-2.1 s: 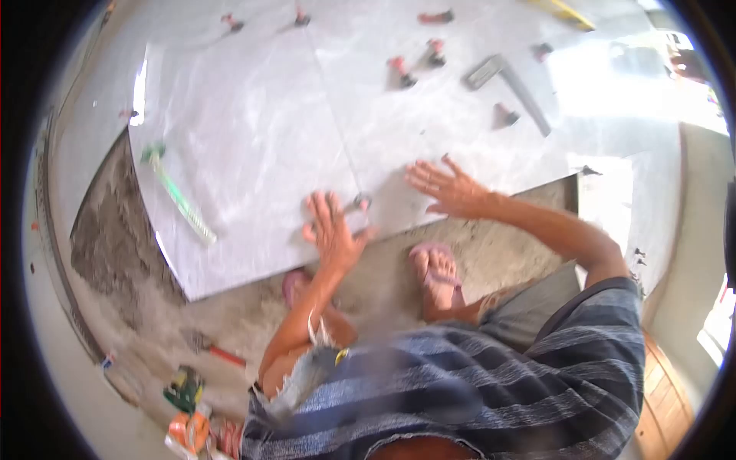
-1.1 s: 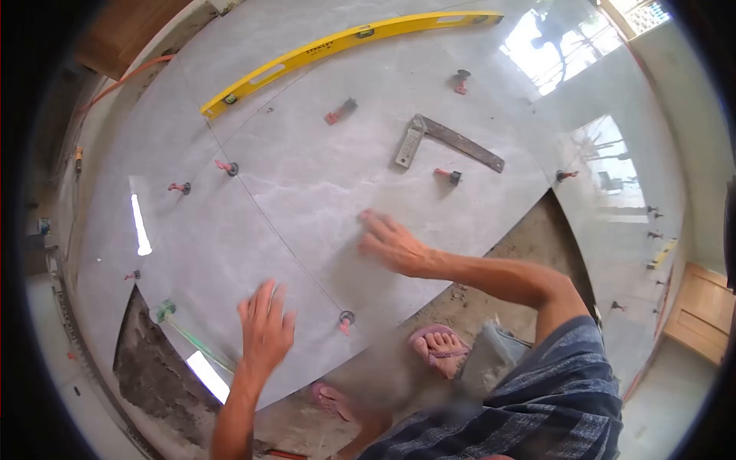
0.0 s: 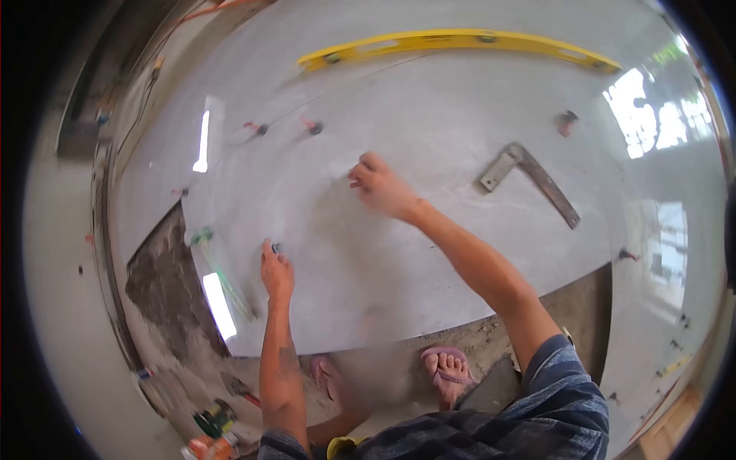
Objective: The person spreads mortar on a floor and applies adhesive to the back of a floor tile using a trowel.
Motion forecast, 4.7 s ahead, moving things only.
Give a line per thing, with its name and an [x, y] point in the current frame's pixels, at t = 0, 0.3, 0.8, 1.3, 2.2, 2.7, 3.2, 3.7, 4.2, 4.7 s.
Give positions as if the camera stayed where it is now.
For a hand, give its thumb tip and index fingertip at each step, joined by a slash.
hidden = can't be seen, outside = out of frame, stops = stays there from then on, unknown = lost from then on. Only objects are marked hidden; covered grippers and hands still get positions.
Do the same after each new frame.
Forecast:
pointed trowel with orange handle: [241, 390] [241, 390] [241, 390] [241, 390] [241, 394] [207, 415] [177, 356] [159, 301] [162, 255] [176, 323]
red and black tile leveler: [566, 122] [571, 116] [374, 196] [338, 220] [338, 220] hidden hidden hidden hidden hidden
left hand: [280, 259]/[266, 240] [294, 272]/[271, 257] [304, 281]/[280, 268] [250, 301]/[229, 307] [260, 407]/[256, 412] [214, 423]/[218, 424] [158, 365]/[158, 364] [151, 303]/[149, 297] [150, 264]/[149, 260] [166, 326]/[166, 320]
right hand: [357, 197]/[351, 175] [528, 101]/[548, 83] [372, 209]/[354, 193] [393, 228]/[395, 196] outside outside/[177, 453] [139, 420]/[140, 408] [119, 356]/[122, 345] [122, 354]/[127, 346] [132, 350]/[135, 341]

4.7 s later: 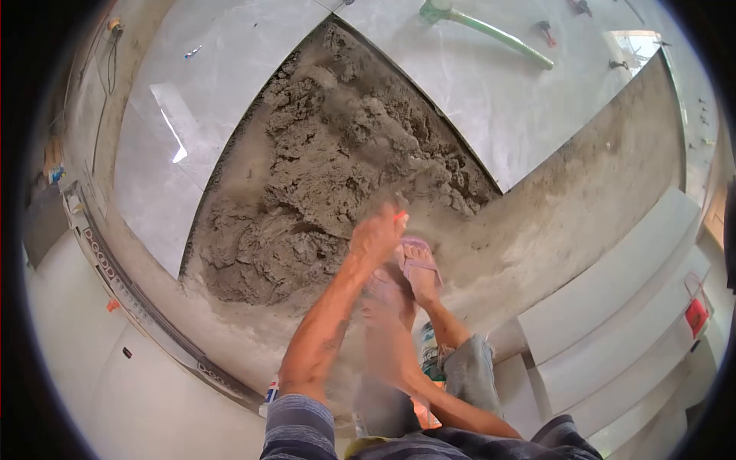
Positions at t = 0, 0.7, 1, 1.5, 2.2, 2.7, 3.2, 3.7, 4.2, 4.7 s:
pointed trowel with orange handle: [400, 212] [310, 102] [310, 94] [295, 111] [204, 293] [243, 253] [233, 254] [262, 200] [246, 198] [240, 190]
left hand: [404, 217]/[386, 215] [315, 109]/[301, 122] [313, 102]/[296, 111] [302, 120]/[288, 126] [216, 298]/[217, 301] [256, 248]/[250, 255] [259, 258]/[256, 259] [286, 200]/[273, 205] [250, 213]/[239, 213] [244, 196]/[242, 201]
right hand: [371, 330]/[368, 303] [385, 325]/[377, 294] [377, 319]/[370, 287] [349, 318]/[344, 292] [301, 359]/[300, 340] [288, 345]/[279, 326] [308, 335]/[300, 318] [322, 324]/[315, 303] stops

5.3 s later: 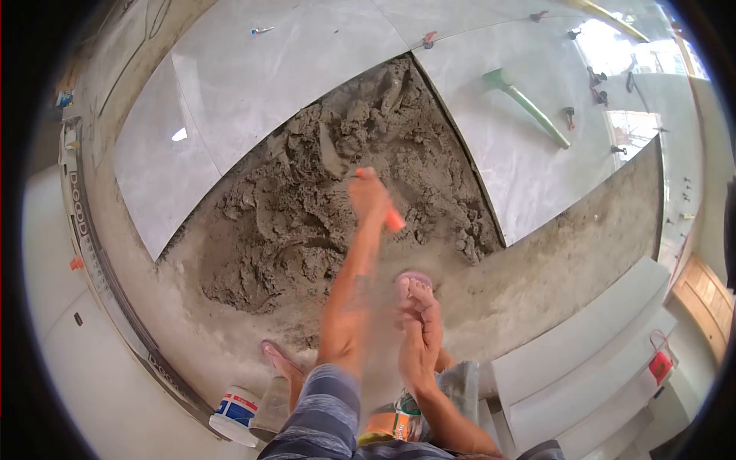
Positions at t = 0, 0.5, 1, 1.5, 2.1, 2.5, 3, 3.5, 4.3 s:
pointed trowel with orange handle: [350, 171] [382, 144] [353, 140] [395, 172] [187, 333] [240, 296] [336, 283] [204, 296] [339, 299]
left hand: [368, 169]/[371, 180] [389, 159]/[374, 162] [365, 148]/[354, 159] [411, 183]/[395, 189] [204, 338]/[205, 342] [249, 307]/[248, 311] [341, 298]/[337, 292] [224, 304]/[222, 304] [347, 311]/[338, 308]
right hand: [408, 319]/[410, 289] [429, 303]/[430, 281] [424, 300]/[423, 279] [440, 304]/[439, 286] [366, 365]/[375, 347] [338, 385]/[346, 367] [382, 386]/[388, 371] [434, 381]/[444, 365] [436, 377]/[440, 363]

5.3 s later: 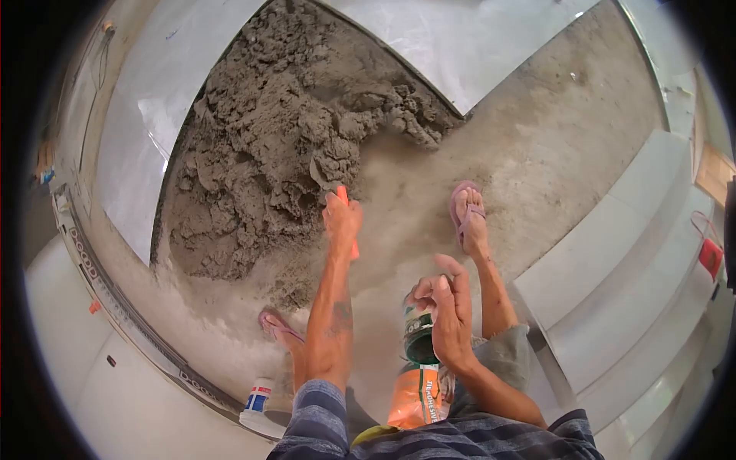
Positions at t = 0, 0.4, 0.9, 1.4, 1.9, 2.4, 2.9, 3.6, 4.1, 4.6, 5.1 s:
pointed trowel with orange handle: [336, 186] [347, 194] [395, 191] [380, 147] [404, 163] [354, 122] [345, 106] [234, 159] [289, 104] [295, 81] [278, 126]
left hand: [353, 201]/[336, 198] [360, 218]/[343, 211] [410, 211]/[393, 207] [381, 166]/[367, 156] [411, 175]/[389, 178] [367, 133]/[345, 141] [357, 118]/[336, 127] [245, 157]/[239, 171] [306, 98]/[313, 109] [313, 87]/[299, 95] [285, 129]/[273, 135]
right hand: [439, 286]/[437, 261] [427, 281]/[421, 263] [466, 267]/[458, 250] [477, 260]/[469, 243] [468, 255]/[465, 240] [470, 243]/[465, 231] [450, 211]/[443, 200] [417, 173]/[414, 160] [382, 182]/[380, 165] [431, 143]/[422, 133] [412, 147]/[406, 139]

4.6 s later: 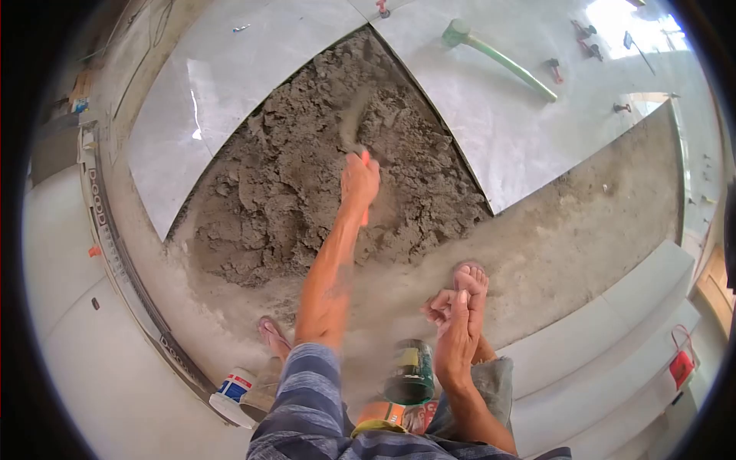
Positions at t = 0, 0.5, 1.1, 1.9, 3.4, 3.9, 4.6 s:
pointed trowel with orange handle: [358, 147] [332, 187] [338, 181] [309, 174] [353, 91] [324, 106] [359, 63]
left hand: [373, 160]/[357, 160] [339, 193]/[326, 193] [348, 190]/[337, 193] [320, 178]/[310, 186] [372, 93]/[362, 103] [335, 114]/[322, 119] [381, 67]/[375, 76]
right hand: [462, 294]/[458, 276] [447, 293]/[444, 277] [417, 304]/[416, 288] [420, 297]/[419, 284] [433, 278]/[434, 265] [435, 274]/[431, 262] [454, 268]/[447, 258]

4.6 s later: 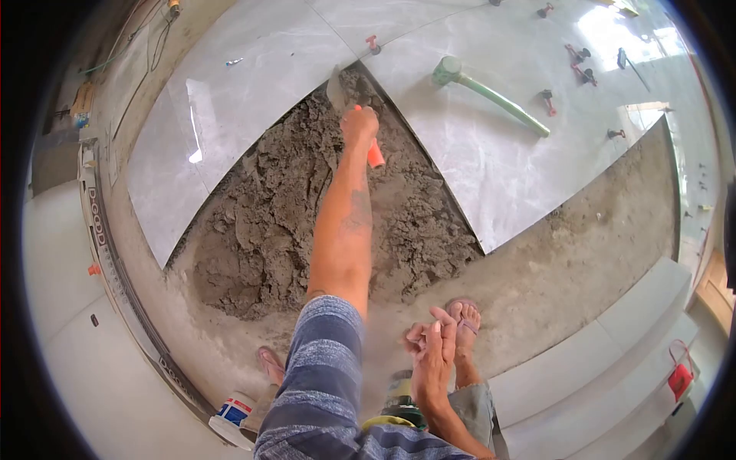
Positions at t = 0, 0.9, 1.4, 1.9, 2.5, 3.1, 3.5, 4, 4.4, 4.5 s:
pointed trowel with orange handle: [350, 107] [332, 120] [336, 120] [341, 185] [347, 214] [391, 220] [398, 226] [358, 185] [338, 167] [351, 171]
left hand: [371, 111]/[366, 119] [343, 132]/[328, 133] [346, 130]/[330, 132] [344, 198]/[328, 193] [346, 235]/[337, 225] [412, 226]/[408, 231] [415, 238]/[404, 235] [361, 205]/[348, 201] [349, 180]/[334, 179] [363, 182]/[348, 182]
right hand: [438, 325]/[432, 313] [409, 326]/[402, 314] [410, 326]/[403, 314] [422, 342]/[419, 330] [403, 365]/[402, 354] [411, 366]/[411, 354] [422, 369]/[418, 357] [423, 368]/[419, 358] [427, 355]/[424, 344] [430, 351]/[425, 341]

